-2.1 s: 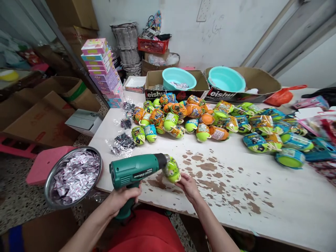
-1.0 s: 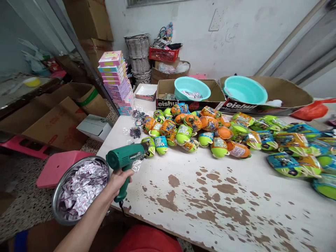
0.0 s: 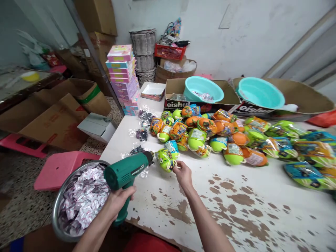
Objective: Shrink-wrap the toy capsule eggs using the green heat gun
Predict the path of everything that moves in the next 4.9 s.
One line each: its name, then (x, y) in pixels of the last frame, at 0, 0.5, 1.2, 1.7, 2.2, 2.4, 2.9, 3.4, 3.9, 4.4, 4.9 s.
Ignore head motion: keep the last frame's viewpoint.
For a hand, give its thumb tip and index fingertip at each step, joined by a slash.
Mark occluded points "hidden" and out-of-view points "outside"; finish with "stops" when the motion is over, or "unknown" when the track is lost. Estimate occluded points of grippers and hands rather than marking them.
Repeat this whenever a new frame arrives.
green heat gun: (126, 172) (141, 188) (158, 189) (160, 163) (155, 150) (154, 154) (150, 166) (155, 174) (177, 160) (182, 136) (186, 133)
green egg with green wrapper: (166, 160) (186, 173) (200, 187) (247, 217) hidden hidden hidden hidden hidden hidden hidden
green egg with blue wrapper: (172, 148) (172, 148) (172, 148) (172, 148) (172, 148) (172, 148) (173, 156) (202, 171) (221, 191) hidden hidden
left hand: (135, 187)/(133, 193) (150, 207)/(148, 209) (160, 213)/(162, 210) (169, 184)/(168, 181) (162, 166)/(159, 164) (161, 168)/(159, 166) (156, 181)/(155, 185) (162, 193)/(161, 194) (190, 182)/(187, 181) (194, 154)/(188, 150) (195, 151)/(189, 149)
right hand: (173, 166)/(173, 163) (187, 184)/(187, 180) (206, 195)/(206, 189) (257, 238)/(255, 233) (276, 245)/(287, 245) (205, 180)/(204, 174) (182, 161)/(180, 158) (208, 177)/(210, 175) (235, 207)/(233, 205) unknown

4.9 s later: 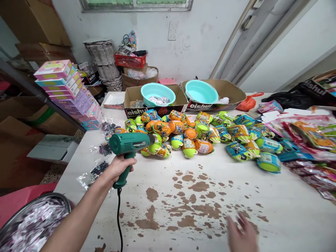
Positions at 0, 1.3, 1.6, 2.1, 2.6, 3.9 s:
green heat gun: (128, 143) (123, 198) (117, 189) (132, 183) (138, 156) (140, 167)
green egg with green wrapper: (155, 143) (154, 185) (154, 190) (193, 193) hidden hidden
green egg with orange wrapper: (164, 150) (164, 150) (164, 150) (164, 150) (164, 150) (169, 170)
left hand: (137, 160)/(134, 158) (123, 213)/(119, 215) (117, 209)/(114, 210) (134, 199)/(134, 199) (142, 172)/(141, 172) (144, 184)/(143, 185)

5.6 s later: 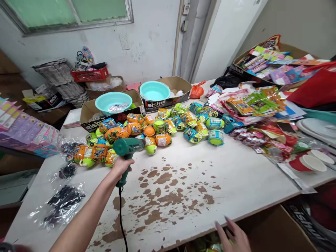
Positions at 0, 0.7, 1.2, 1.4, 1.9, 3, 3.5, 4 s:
green heat gun: (127, 147) (120, 159) (117, 170) (116, 169) (112, 175) (147, 140) (138, 149) (135, 164)
green egg with orange wrapper: (151, 145) (151, 151) (147, 156) (145, 162) (146, 179) hidden hidden hidden
orange egg with orange wrapper: (163, 140) (163, 140) (163, 140) (163, 140) (163, 140) (163, 140) (163, 140) (167, 160)
left hand: (136, 160)/(133, 157) (125, 172)/(123, 172) (121, 184)/(118, 186) (118, 183)/(115, 185) (114, 191)/(111, 193) (149, 152)/(146, 151) (142, 161)/(140, 161) (137, 179)/(134, 182)
right hand: (219, 220)/(224, 215) (151, 156)/(152, 148) (153, 165)/(150, 163) (153, 166)/(150, 167) (153, 177)/(153, 171) unknown

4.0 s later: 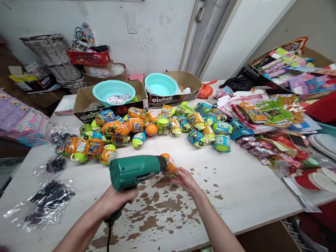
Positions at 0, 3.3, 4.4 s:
green heat gun: (135, 172) (110, 193) (97, 199)
orange egg with orange wrapper: (119, 129) (147, 186) (152, 185)
left hand: (136, 191)/(133, 195) (110, 213)/(106, 214) (100, 231)/(102, 228)
right hand: (174, 171)/(176, 170) (153, 193)/(154, 188) (156, 197)/(159, 194)

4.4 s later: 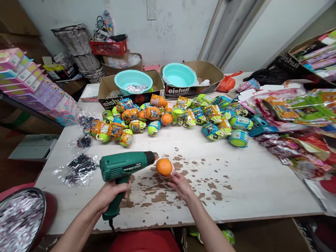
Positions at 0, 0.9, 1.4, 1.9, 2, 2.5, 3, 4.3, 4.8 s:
green heat gun: (124, 166) (111, 159) (105, 156) (85, 144) (88, 140) (98, 159) (98, 164) (113, 178) (90, 149)
orange egg with orange wrapper: (164, 167) (184, 178) hidden hidden hidden hidden hidden hidden hidden
green egg with orange wrapper: (126, 137) (126, 137) (126, 137) (126, 137) (126, 137) (132, 144) (135, 149) (158, 160) hidden
right hand: (169, 176)/(171, 174) (187, 194)/(190, 194) unknown

